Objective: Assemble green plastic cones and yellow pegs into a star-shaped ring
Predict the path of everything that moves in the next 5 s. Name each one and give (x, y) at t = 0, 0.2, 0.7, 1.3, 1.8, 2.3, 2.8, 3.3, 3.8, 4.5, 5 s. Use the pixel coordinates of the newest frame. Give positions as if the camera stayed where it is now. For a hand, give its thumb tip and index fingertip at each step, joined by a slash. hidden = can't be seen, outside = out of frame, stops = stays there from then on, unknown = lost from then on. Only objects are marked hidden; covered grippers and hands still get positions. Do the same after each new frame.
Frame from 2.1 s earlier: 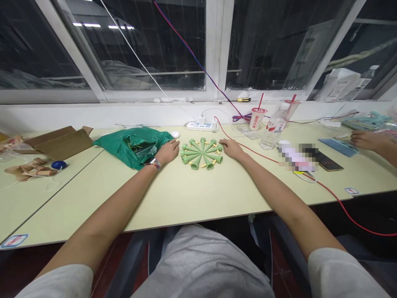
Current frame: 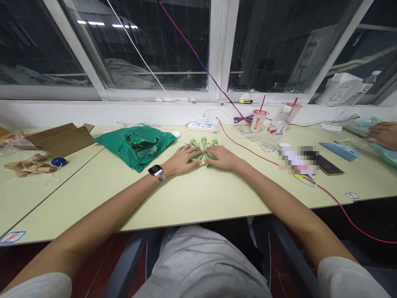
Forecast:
green plastic cone: (199, 158) (200, 156) (201, 153) (188, 155) (197, 155) (202, 150) (203, 156) (204, 159) (202, 154) (244, 140) (246, 139)
small yellow peg: hidden hidden hidden hidden hidden hidden hidden (198, 151) (197, 151) (198, 168) (196, 170)
left hand: (201, 162)/(204, 152) (202, 156)/(204, 153) (199, 151)/(201, 147) (189, 157)/(192, 152) (196, 160)/(199, 152) (200, 152)/(198, 152) (200, 154)/(198, 154) (201, 152)/(196, 153) (199, 153)/(194, 154) (198, 169)/(198, 170) (197, 171)/(196, 172)
right hand: (204, 160)/(203, 152) (208, 151)/(206, 150) (213, 148)/(212, 149) (211, 155)/(208, 148) (200, 159)/(193, 151) (200, 154)/(199, 141) (202, 156)/(196, 144) (200, 152)/(197, 142) (203, 150)/(197, 140) (245, 141)/(247, 139) (246, 139)/(246, 137)

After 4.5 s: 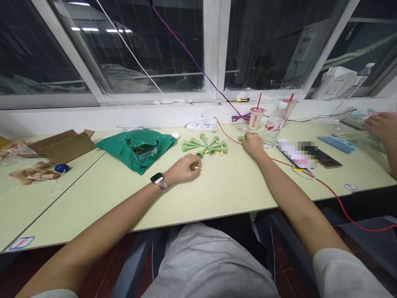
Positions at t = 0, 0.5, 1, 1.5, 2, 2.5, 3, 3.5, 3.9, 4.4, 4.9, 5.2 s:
green plastic cone: (202, 152) (202, 152) (199, 154) (199, 148) (203, 154) (204, 153) (229, 132) (241, 138) (239, 137) (247, 139) stops
green plastic cone: (212, 151) (212, 151) (212, 151) (212, 151) (212, 151) (212, 151) (212, 151) (212, 151) (212, 151) (210, 152) (202, 151) (200, 152)
small yellow peg: hidden hidden hidden hidden (199, 152) (198, 149) (194, 154) (198, 166) (198, 167) stops
left hand: (198, 169)/(198, 170) (197, 170)/(196, 172) (191, 154)/(194, 155) (195, 152)/(196, 151) (200, 151)/(198, 152) (200, 152)/(198, 152) (196, 156)/(194, 158) (199, 165)/(199, 167) (204, 170)/(204, 169) (203, 168)/(204, 169) (200, 158)/(199, 152) (200, 157)/(199, 154)
right hand: (244, 139)/(245, 137) (244, 137)/(244, 135) (202, 158)/(196, 154) (199, 154)/(196, 144) (198, 149)/(198, 144) (200, 147)/(198, 142) (224, 134)/(227, 129) (243, 140)/(242, 138) (236, 138)/(235, 136) (212, 154)/(210, 149) (202, 153)/(198, 148) (199, 155)/(194, 148)

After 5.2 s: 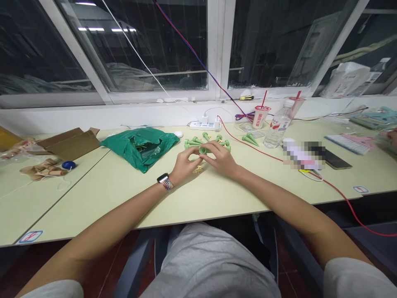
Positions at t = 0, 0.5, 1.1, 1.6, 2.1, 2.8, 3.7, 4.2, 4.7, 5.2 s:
green plastic cone: (203, 151) (204, 148) (207, 146) (249, 129) (247, 137) stops
green plastic cone: (224, 148) (224, 148) (224, 148) (224, 148) (224, 148) (221, 149) (207, 152) (204, 155) (208, 153) (224, 134)
small yellow peg: hidden (202, 154) (200, 152) (198, 159) (200, 166) hidden hidden (197, 167) stops
small yellow peg: (225, 152) (225, 152) (225, 152) (225, 152) (225, 152) hidden (205, 159) (201, 152) (203, 153) (194, 153)
left hand: (203, 156)/(202, 153) (202, 151)/(202, 154) (201, 150)/(199, 154) (200, 160)/(199, 161) (202, 162)/(202, 165) (207, 165)/(208, 167) (210, 160)/(206, 158) (203, 148)/(201, 150) (206, 152)/(201, 154) (199, 152)/(197, 155)
right hand: (202, 154)/(197, 147) (204, 150)/(199, 143) (207, 146)/(205, 139) (249, 134)/(248, 130) (251, 137)/(250, 137) (225, 149)/(224, 151) (206, 152)/(205, 151) (203, 152)/(202, 141) (203, 153)/(203, 144) (224, 137)/(224, 128)

